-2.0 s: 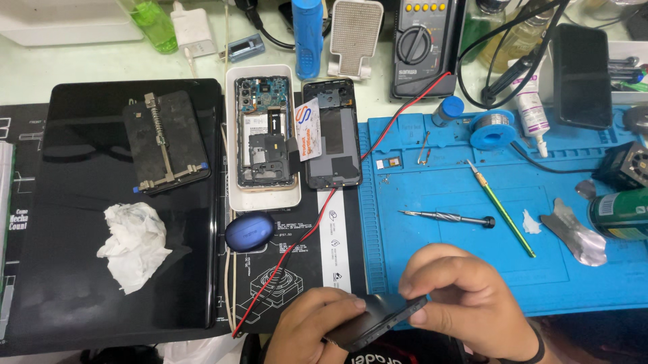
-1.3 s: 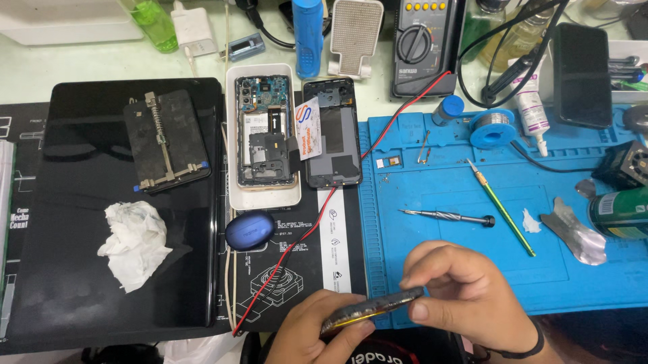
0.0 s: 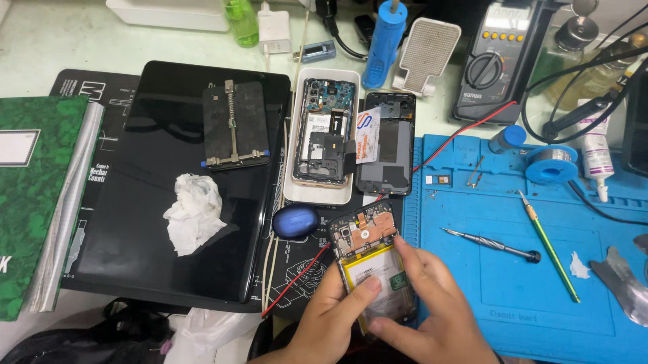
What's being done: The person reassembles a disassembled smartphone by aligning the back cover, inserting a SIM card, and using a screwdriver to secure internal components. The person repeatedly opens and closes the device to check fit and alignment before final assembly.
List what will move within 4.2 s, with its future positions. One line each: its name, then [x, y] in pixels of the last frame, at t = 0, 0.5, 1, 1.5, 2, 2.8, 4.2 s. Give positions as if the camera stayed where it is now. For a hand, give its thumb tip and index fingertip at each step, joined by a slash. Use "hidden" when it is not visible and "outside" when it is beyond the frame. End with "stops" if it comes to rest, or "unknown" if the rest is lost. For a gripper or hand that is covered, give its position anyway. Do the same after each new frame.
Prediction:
opened smartphone with yellow-edged battery: [375, 267] [387, 268] [399, 289] [402, 286] [411, 288] [403, 290] [401, 286]
left hand: [372, 282]/[378, 251] [397, 314]/[402, 283] [390, 300]/[375, 232] [413, 312]/[359, 217] [423, 326]/[377, 219] [420, 329]/[370, 221] [418, 323]/[366, 218]
right hand: [375, 325]/[403, 241] [387, 326]/[400, 234] [428, 344]/[384, 263] [428, 326]/[394, 258] [434, 313]/[416, 271] [428, 310]/[413, 277] [426, 306]/[411, 276]

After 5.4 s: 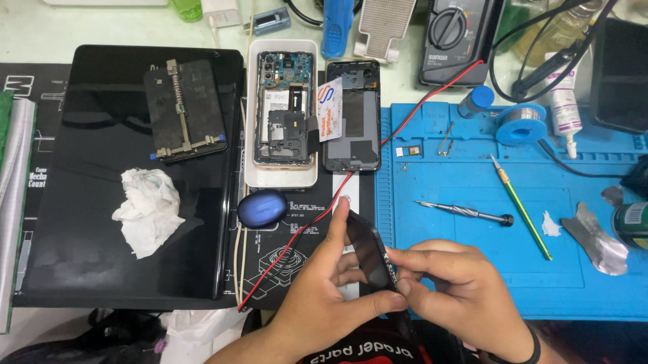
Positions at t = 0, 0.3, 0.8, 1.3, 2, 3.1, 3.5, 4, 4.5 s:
opened smartphone with yellow-edged battery: [377, 267] [370, 252] [386, 241] [398, 251] [437, 264] [419, 254] [404, 256] [402, 259] [399, 261]
small orange flex cable: [446, 140] [446, 140] [446, 140] [446, 140] [446, 140] [444, 146] [449, 166] [454, 191] [395, 275]
left hand: [397, 305]/[341, 201] [394, 279]/[324, 193] [351, 240]/[348, 207] [362, 260]/[363, 244] [379, 337]/[354, 246] [385, 298]/[362, 220] [363, 291]/[352, 223] [362, 292]/[350, 228] [363, 295]/[348, 234]
right hand: [405, 285]/[388, 257] [398, 296]/[385, 240] [413, 263]/[398, 235] [427, 271]/[422, 247] [464, 288]/[459, 277] [444, 156]/[446, 143] [424, 145]/[439, 144] [457, 213]/[461, 188] [404, 294]/[395, 273]

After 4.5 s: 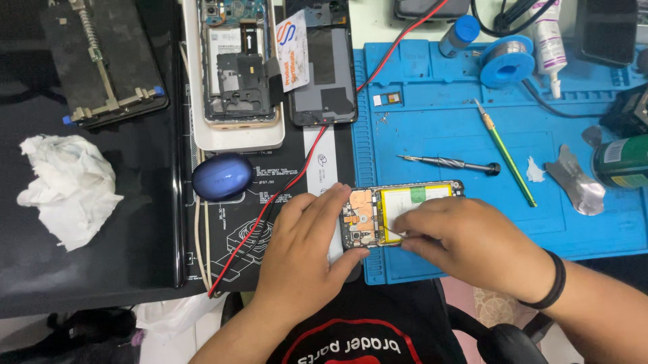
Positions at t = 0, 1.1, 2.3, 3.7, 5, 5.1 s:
right hand: [407, 250]/[395, 228] [410, 249]/[381, 230] [411, 250]/[382, 231] [406, 260]/[383, 229] [394, 268]/[380, 233] [395, 267]/[379, 234]

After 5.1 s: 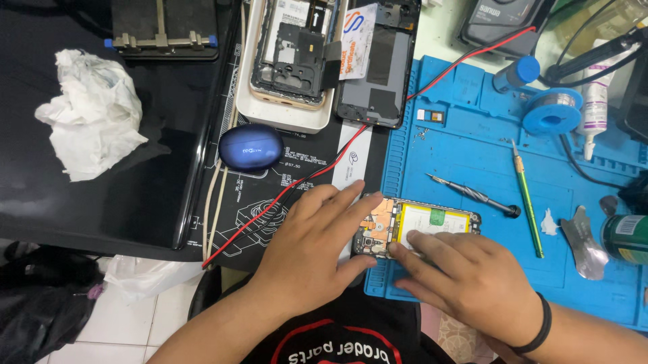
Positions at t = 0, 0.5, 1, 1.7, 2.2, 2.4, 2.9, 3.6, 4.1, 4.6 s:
left hand: [371, 265]/[374, 196] [370, 266]/[374, 194] [370, 261]/[373, 192] [376, 254]/[374, 189] [392, 238]/[387, 172] [393, 243]/[391, 176] [393, 238]/[388, 172] [389, 229]/[379, 167] [393, 236]/[371, 177] [386, 248]/[365, 194]
right hand: [402, 287]/[396, 249] [400, 292]/[396, 246] [403, 284]/[404, 239] [409, 267]/[398, 243] [409, 272]/[404, 246] [410, 271]/[404, 245] [398, 283]/[400, 250] [398, 286]/[397, 249] [391, 289]/[395, 248] [396, 315]/[394, 256]

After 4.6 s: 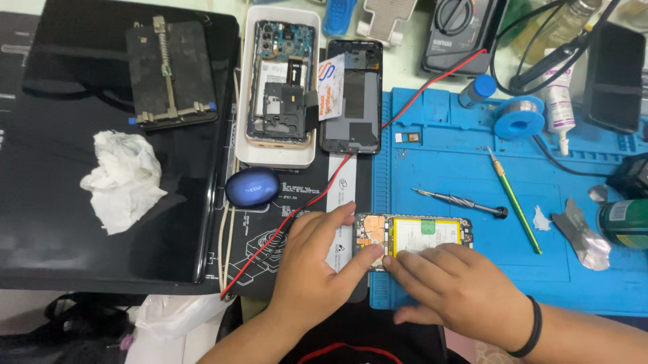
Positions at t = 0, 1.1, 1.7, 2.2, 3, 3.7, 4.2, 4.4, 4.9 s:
opened smartphone with yellow-edged battery: [414, 241] [414, 244] [415, 247] [416, 243] [447, 226] [421, 235] [436, 245] [428, 244] [429, 252]
black phone mid-frame housing: [351, 97] [365, 96] [355, 222] [307, 250] [332, 256] [385, 253] [410, 247] [430, 246] [431, 255]
small orange flex cable: hidden [407, 263] [410, 261] [413, 260] [432, 241] [402, 239] [398, 243] [396, 244] [399, 253]
left hand: [377, 252]/[353, 208] [373, 253]/[346, 211] [361, 293]/[337, 188] [337, 321]/[297, 216] [358, 326]/[327, 226] [404, 333]/[388, 236] [428, 325]/[382, 233] [436, 320]/[380, 230] [388, 269]/[388, 245]
right hand: [400, 316]/[390, 261] [385, 123]/[400, 117] [386, 246]/[372, 225] [433, 260]/[429, 217] [449, 258]/[448, 224] [423, 266]/[425, 242] [431, 278]/[433, 253] [484, 289]/[445, 252] [502, 262]/[441, 247]

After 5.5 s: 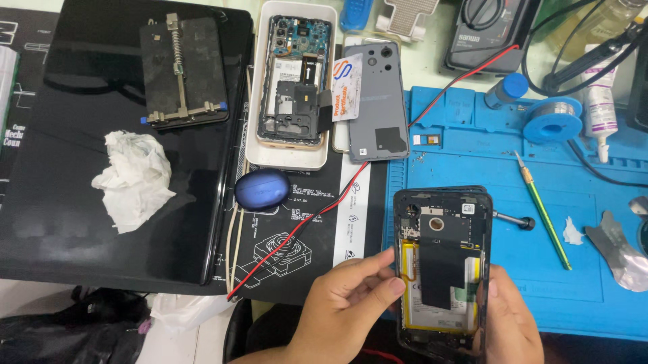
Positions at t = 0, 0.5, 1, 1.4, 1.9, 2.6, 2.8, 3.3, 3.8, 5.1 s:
opened smartphone with yellow-edged battery: [441, 269] [443, 274] [459, 275] [465, 276] [460, 278] [434, 264] [419, 248] [415, 235] [404, 233] [422, 308]
black phone mid-frame housing: [441, 274] [444, 276] [460, 275] [466, 276] [463, 278] [436, 261] [420, 246] [416, 233] [404, 230] [422, 307]
small orange flex cable: [408, 267] [410, 273] [436, 283] hidden hidden [405, 251] [387, 239] [381, 226] [378, 233] [390, 291]
left hand: [394, 289]/[396, 256] [397, 295]/[411, 278] [422, 314]/[429, 287] [425, 313]/[431, 287] [430, 309]/[430, 284] [377, 253]/[404, 263] [360, 243]/[389, 251] [355, 233]/[385, 239] [358, 245]/[382, 250] [372, 287]/[383, 303]
right hand: [495, 284]/[461, 262] [507, 298]/[458, 252] [508, 277]/[450, 262] [509, 270]/[461, 255] [506, 256]/[475, 247] [485, 268]/[465, 254] [437, 305]/[410, 277] [430, 334]/[400, 297] [385, 338]/[384, 293] [520, 271]/[466, 269]

